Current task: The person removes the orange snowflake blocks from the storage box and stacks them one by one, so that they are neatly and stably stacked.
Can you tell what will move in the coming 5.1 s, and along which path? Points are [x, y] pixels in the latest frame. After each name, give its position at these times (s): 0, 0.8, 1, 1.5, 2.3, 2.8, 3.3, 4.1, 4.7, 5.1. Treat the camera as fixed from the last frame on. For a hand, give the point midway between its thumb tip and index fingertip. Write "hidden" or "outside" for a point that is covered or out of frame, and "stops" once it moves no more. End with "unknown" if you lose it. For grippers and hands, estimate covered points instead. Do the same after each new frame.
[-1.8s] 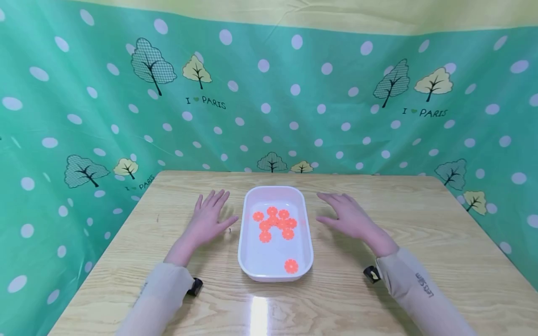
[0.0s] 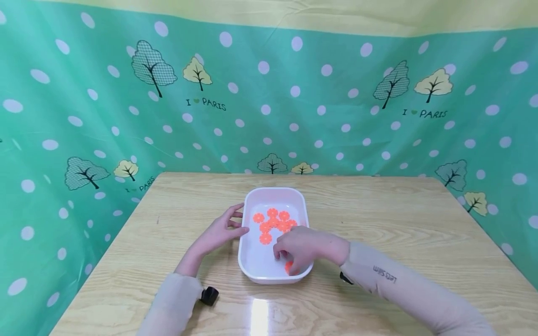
orange snowflake block: [288, 268] [289, 265] [288, 265] [286, 261] [286, 249] [290, 242] [295, 235] [310, 225] [319, 223] [325, 221]
right hand: [281, 269] [287, 267] [286, 267] [285, 264] [281, 254] [283, 247] [289, 240] [304, 230] [313, 226] [319, 226]

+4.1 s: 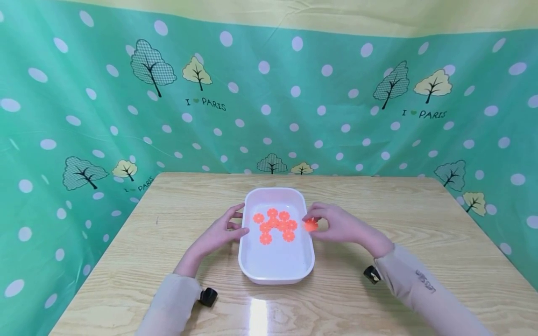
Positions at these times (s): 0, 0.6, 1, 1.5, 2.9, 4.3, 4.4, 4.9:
orange snowflake block: [310, 225] [319, 223] [325, 222] [330, 224] [336, 227] stops
right hand: [304, 230] [314, 226] [319, 226] [325, 227] [331, 232] [324, 221] [321, 219] [302, 216]

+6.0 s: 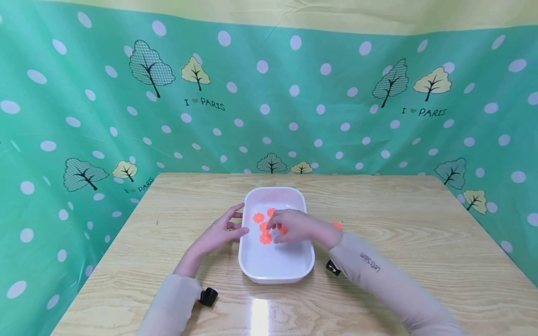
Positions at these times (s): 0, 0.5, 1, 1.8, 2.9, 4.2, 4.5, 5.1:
orange snowflake block: [266, 239] [266, 239] [266, 240] [266, 243] [274, 235] [303, 214] [312, 213] [327, 218]
right hand: [268, 238] [262, 243] [260, 245] [264, 247] [268, 240] [297, 218] [307, 216] [323, 222]

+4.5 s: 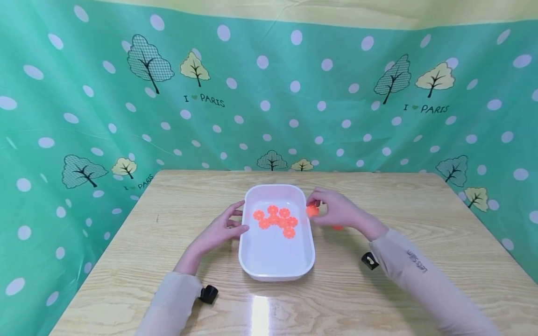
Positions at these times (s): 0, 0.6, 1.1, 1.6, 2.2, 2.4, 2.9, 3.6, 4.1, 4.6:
orange snowflake block: [313, 211] [328, 215] [335, 220] [337, 223] stops
right hand: [307, 214] [323, 219] [330, 225] [333, 228] [334, 228] [333, 228] [334, 229] [334, 228] [327, 216] [307, 211]

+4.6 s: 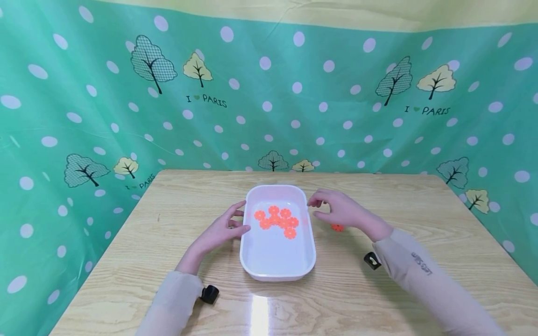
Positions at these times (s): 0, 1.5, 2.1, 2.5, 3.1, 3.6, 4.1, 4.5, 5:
orange snowflake block: [290, 232] [290, 232] [289, 234] [286, 232] [287, 226] [292, 220] [299, 215] [307, 212] [318, 214]
right hand: [309, 211] [285, 237] [286, 238] [284, 235] [283, 231] [287, 224] [294, 220] [302, 217] [313, 218]

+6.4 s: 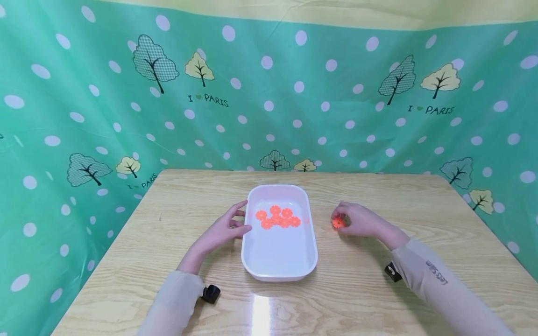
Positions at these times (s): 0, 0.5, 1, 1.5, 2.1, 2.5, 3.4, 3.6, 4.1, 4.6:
right hand: [334, 228] [336, 228] [336, 229] [336, 229] [328, 220] [317, 214] [294, 212] [289, 214] [282, 220] [280, 224]

